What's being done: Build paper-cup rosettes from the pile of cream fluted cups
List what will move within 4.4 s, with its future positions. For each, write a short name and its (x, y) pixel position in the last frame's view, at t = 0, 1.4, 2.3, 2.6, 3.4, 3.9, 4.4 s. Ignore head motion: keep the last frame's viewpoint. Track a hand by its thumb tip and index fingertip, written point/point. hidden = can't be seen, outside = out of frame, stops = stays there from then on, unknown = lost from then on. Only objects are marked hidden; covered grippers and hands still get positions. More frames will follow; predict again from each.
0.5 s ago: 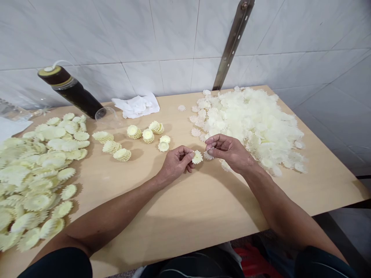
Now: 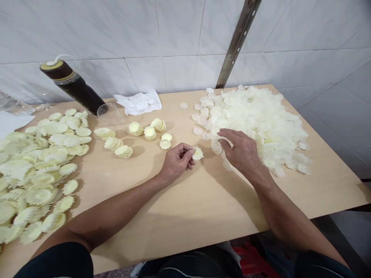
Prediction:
thin translucent fluted cup: hidden hidden hidden (200, 149) (209, 143) (214, 146) (218, 145)
right hand: (221, 139)/(216, 135) (201, 151)/(199, 157) (201, 154)/(196, 150) (206, 150)/(203, 151) (209, 144)/(211, 139) (214, 140)/(214, 145) (231, 132)/(232, 125)

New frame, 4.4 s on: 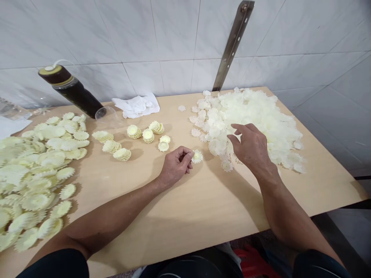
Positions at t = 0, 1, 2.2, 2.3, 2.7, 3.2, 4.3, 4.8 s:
thin translucent fluted cup: hidden hidden hidden (203, 145) (217, 144) (214, 148) hidden hidden
right hand: (228, 133)/(229, 127) (199, 154)/(199, 161) (200, 147)/(204, 152) (206, 143)/(208, 149) (219, 134)/(220, 135) (220, 138)/(216, 133) (198, 155)/(200, 163) (199, 151)/(197, 155)

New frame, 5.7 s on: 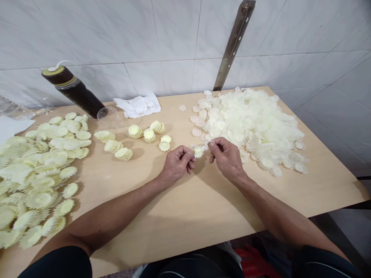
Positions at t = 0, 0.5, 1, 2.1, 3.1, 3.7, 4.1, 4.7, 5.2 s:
thin translucent fluted cup: (204, 147) (216, 143) (216, 147) hidden hidden hidden hidden hidden hidden
right hand: (210, 140)/(211, 147) (220, 135)/(218, 136) (216, 141)/(218, 140) (201, 150)/(200, 153) (198, 153)/(198, 153) (216, 137)/(216, 143) (234, 136)/(228, 133) (195, 157)/(199, 155) (200, 154)/(200, 159)

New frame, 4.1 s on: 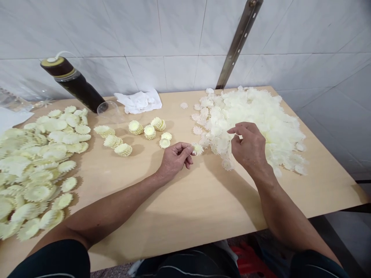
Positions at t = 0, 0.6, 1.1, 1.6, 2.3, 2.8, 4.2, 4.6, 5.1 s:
thin translucent fluted cup: hidden hidden hidden hidden (203, 147) (222, 143) hidden hidden hidden
right hand: (236, 135)/(229, 133) (196, 155)/(199, 153) (200, 152)/(200, 158) (200, 149)/(206, 150) (205, 143)/(206, 150) (239, 132)/(233, 130) (202, 149)/(203, 158) (199, 152)/(198, 150) (199, 152)/(197, 156)

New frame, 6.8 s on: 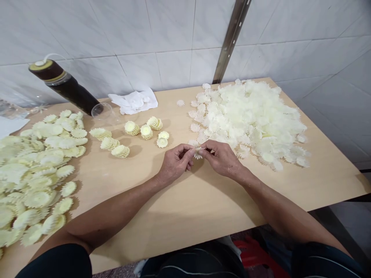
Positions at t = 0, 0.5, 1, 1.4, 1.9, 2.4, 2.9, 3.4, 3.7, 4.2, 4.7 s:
small stack of cream fluted cups: (198, 154) (196, 150) (195, 150) (197, 143) (195, 144) (196, 151) (197, 149) (195, 150) (195, 149) (194, 151) (197, 146)
thin translucent fluted cup: hidden hidden hidden (202, 138) (226, 127) hidden hidden hidden hidden hidden hidden
left hand: (196, 150)/(195, 152) (195, 148)/(193, 153) (196, 148)/(194, 154) (194, 145)/(192, 152) (191, 142)/(190, 146) (196, 148)/(195, 150) (196, 148)/(194, 152) (198, 152)/(195, 150) (197, 151)/(193, 153) (196, 148)/(192, 154) (195, 146)/(191, 152)
right hand: (199, 150)/(202, 156) (199, 148)/(201, 147) (198, 148)/(198, 152) (205, 139)/(207, 144) (236, 126)/(233, 120) (198, 149)/(200, 152) (201, 148)/(203, 156) (201, 147)/(199, 153) (199, 148)/(200, 151) (196, 149)/(195, 150) (208, 138)/(210, 143)

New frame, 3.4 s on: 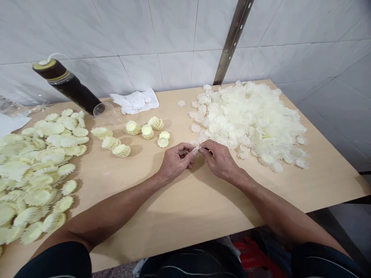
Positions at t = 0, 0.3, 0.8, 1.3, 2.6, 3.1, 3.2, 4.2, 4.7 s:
small stack of cream fluted cups: (163, 142) (163, 142) (163, 142) (163, 142) (163, 142) (167, 137) (166, 137) (171, 136) (177, 135)
left hand: (198, 152)/(195, 151) (197, 152)/(193, 153) (197, 148)/(192, 154) (196, 146)/(192, 152) (185, 141)/(187, 138) (170, 139)/(169, 132) (168, 141)/(168, 134) (174, 140)/(175, 137) (179, 141)/(179, 141)
right hand: (201, 148)/(200, 154) (200, 149)/(200, 151) (196, 150)/(195, 150) (208, 139)/(210, 143) (197, 154)/(190, 151) (202, 151)/(198, 140) (193, 162)/(183, 157) (180, 141)/(177, 138) (184, 135)/(187, 131)

